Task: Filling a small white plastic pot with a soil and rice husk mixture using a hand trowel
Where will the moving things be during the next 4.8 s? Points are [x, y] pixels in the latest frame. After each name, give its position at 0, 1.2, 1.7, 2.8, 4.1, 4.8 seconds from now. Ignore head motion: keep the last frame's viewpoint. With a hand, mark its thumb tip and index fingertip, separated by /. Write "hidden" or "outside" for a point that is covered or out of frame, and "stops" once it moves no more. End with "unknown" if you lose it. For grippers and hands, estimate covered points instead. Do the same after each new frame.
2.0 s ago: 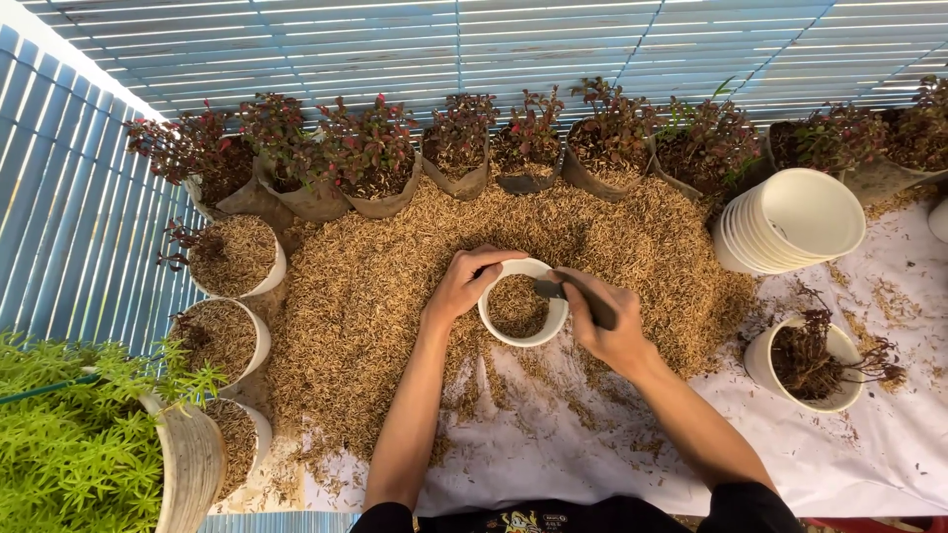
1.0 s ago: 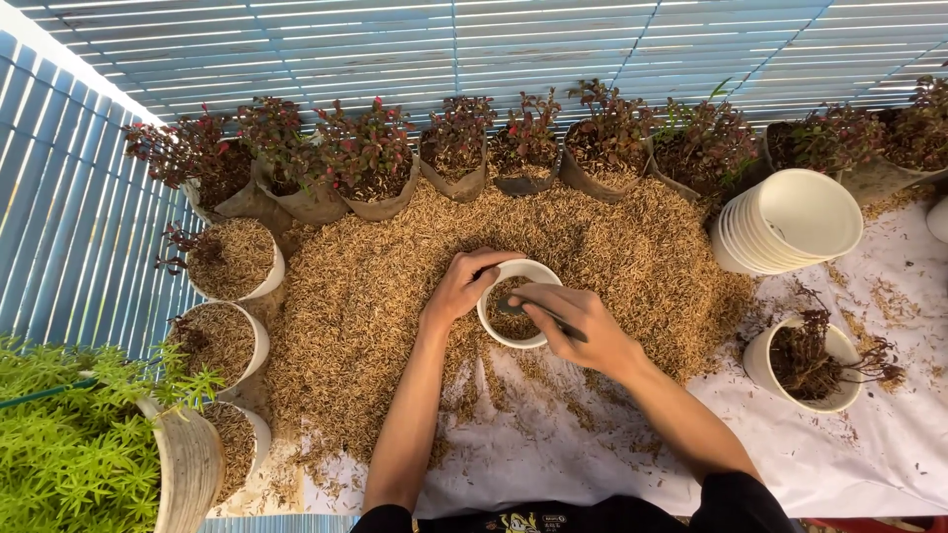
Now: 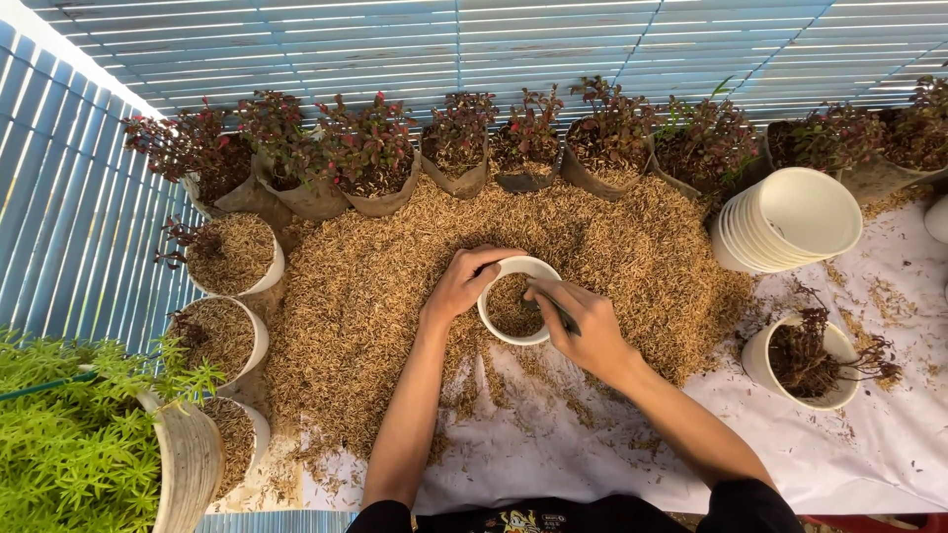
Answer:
small dark hand trowel: [554, 308] [541, 325] [551, 307] [546, 302] [547, 315] [537, 299]
right hand: [542, 300]/[532, 297] [531, 320]/[518, 314] [539, 304]/[527, 295] [534, 295]/[522, 290] stops

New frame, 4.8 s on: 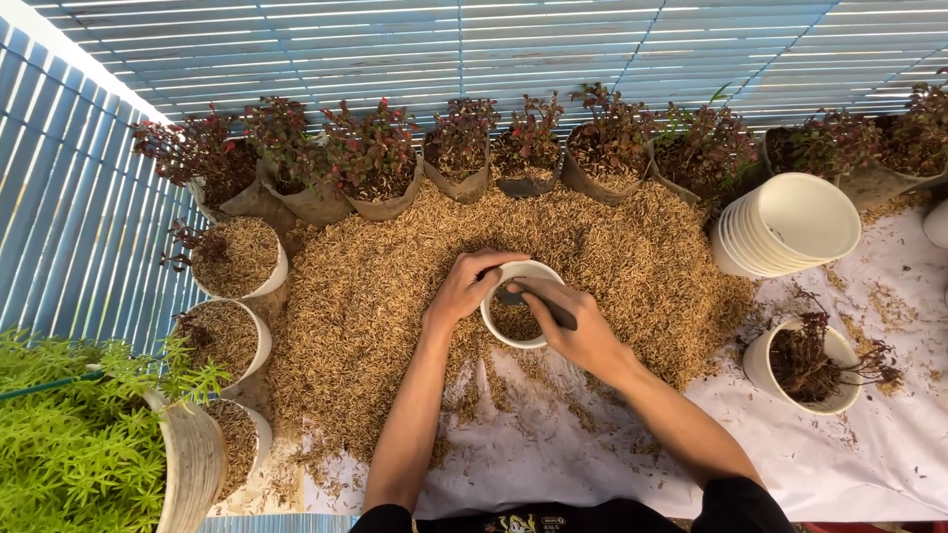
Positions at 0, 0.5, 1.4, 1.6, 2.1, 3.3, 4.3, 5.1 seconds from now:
small dark hand trowel: [538, 302] [556, 299] [563, 324] [545, 324] [567, 308] [551, 314] [574, 301] [576, 296]
right hand: [532, 301]/[519, 295] [549, 294]/[536, 284] [549, 318]/[529, 319] [531, 326]/[518, 322] [554, 302]/[543, 297] [531, 311]/[519, 303] [560, 298]/[553, 299] [558, 291]/[550, 282]

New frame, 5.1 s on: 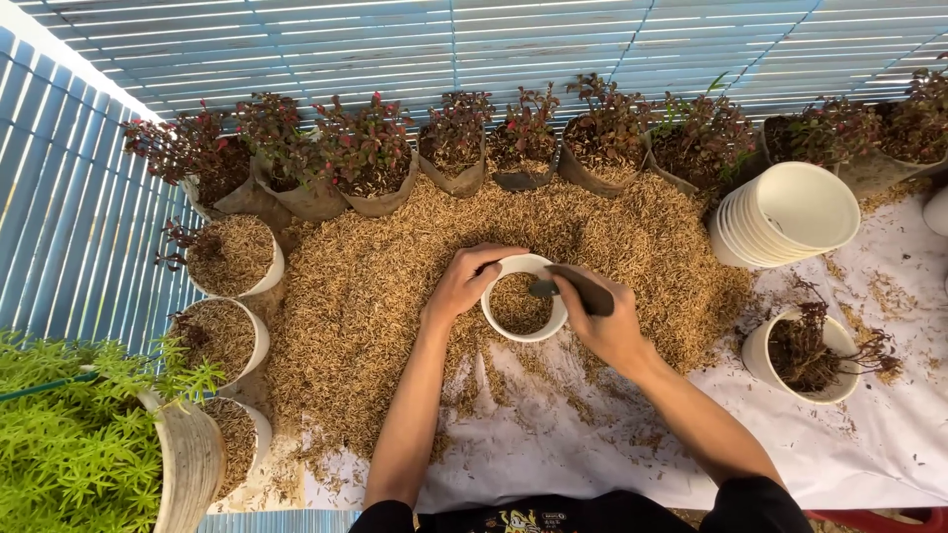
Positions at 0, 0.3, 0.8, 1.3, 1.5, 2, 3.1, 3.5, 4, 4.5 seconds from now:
small dark hand trowel: [573, 290] [566, 289] [562, 291] [554, 295] [551, 289] [538, 292] [548, 321] [580, 300] [571, 296] [556, 300]
right hand: [555, 286]/[547, 277] [552, 280]/[541, 269] [548, 286]/[538, 277] [538, 290]/[527, 280] [536, 290]/[524, 280] [519, 293]/[510, 288] [530, 317]/[519, 312] [556, 296]/[548, 291] [552, 291]/[544, 286] [541, 297]/[532, 291]

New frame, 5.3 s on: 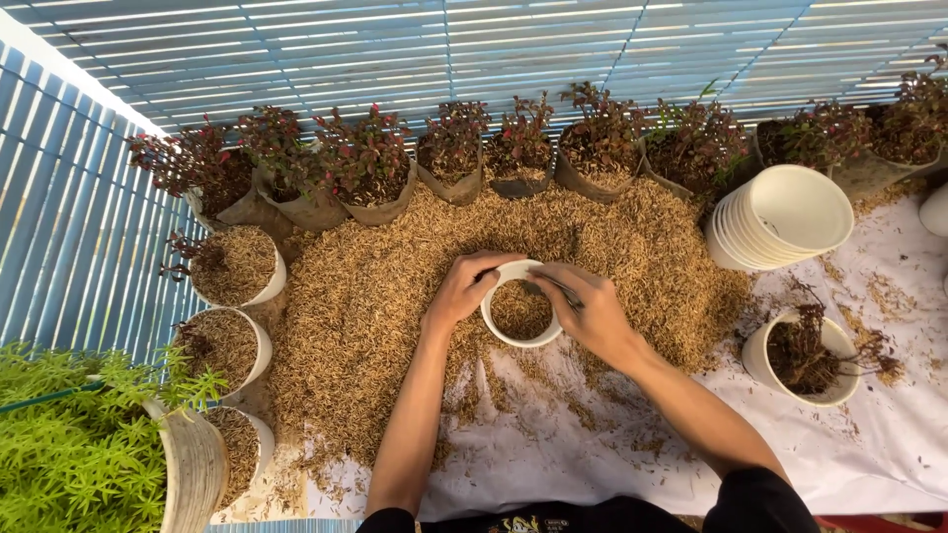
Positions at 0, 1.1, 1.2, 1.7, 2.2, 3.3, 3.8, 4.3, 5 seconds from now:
small dark hand trowel: [555, 289] [538, 291] [550, 293] [532, 304] [533, 325] [566, 319] [565, 302] [565, 292] [552, 298]
right hand: [540, 284]/[529, 276] [521, 287]/[510, 280] [536, 286]/[523, 281] [516, 303]/[502, 297] [517, 320]/[503, 314] [545, 318]/[532, 313] [553, 299]/[540, 294] [549, 286]/[536, 280] [540, 296]/[527, 290]

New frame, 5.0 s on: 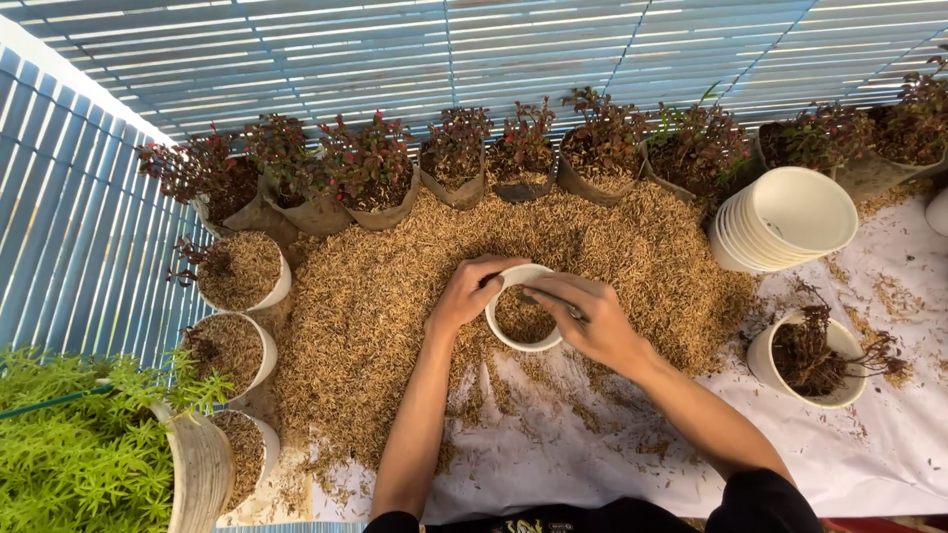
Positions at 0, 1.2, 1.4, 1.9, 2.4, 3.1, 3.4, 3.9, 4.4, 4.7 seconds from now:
right hand: [543, 299]/[529, 293] [533, 308]/[521, 301] [536, 318]/[522, 310] [545, 308]/[534, 301] [541, 307]/[529, 301] [558, 293]/[543, 285] [542, 311]/[528, 304] [542, 305]/[530, 298] [549, 300]/[535, 295] [535, 299]/[522, 294]

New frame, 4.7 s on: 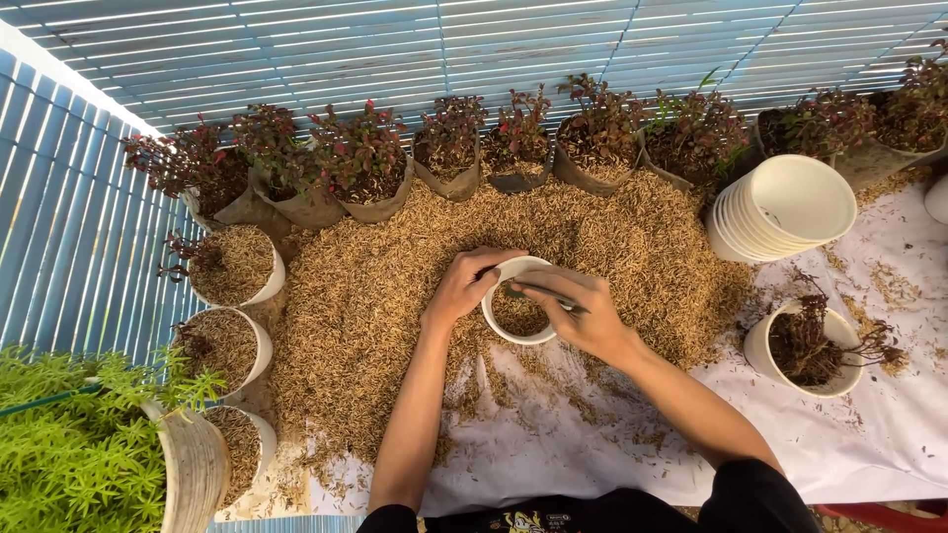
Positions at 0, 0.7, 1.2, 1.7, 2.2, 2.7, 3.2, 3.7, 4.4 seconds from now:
small dark hand trowel: [545, 295] [529, 330] [549, 329] [569, 318] [576, 303] [560, 297] [553, 297] stops
right hand: [530, 292]/[518, 287] [521, 325]/[500, 320] [538, 329]/[521, 326] [550, 313]/[539, 310] [560, 292]/[547, 288] [541, 294]/[529, 289] [535, 295]/[523, 291] stops

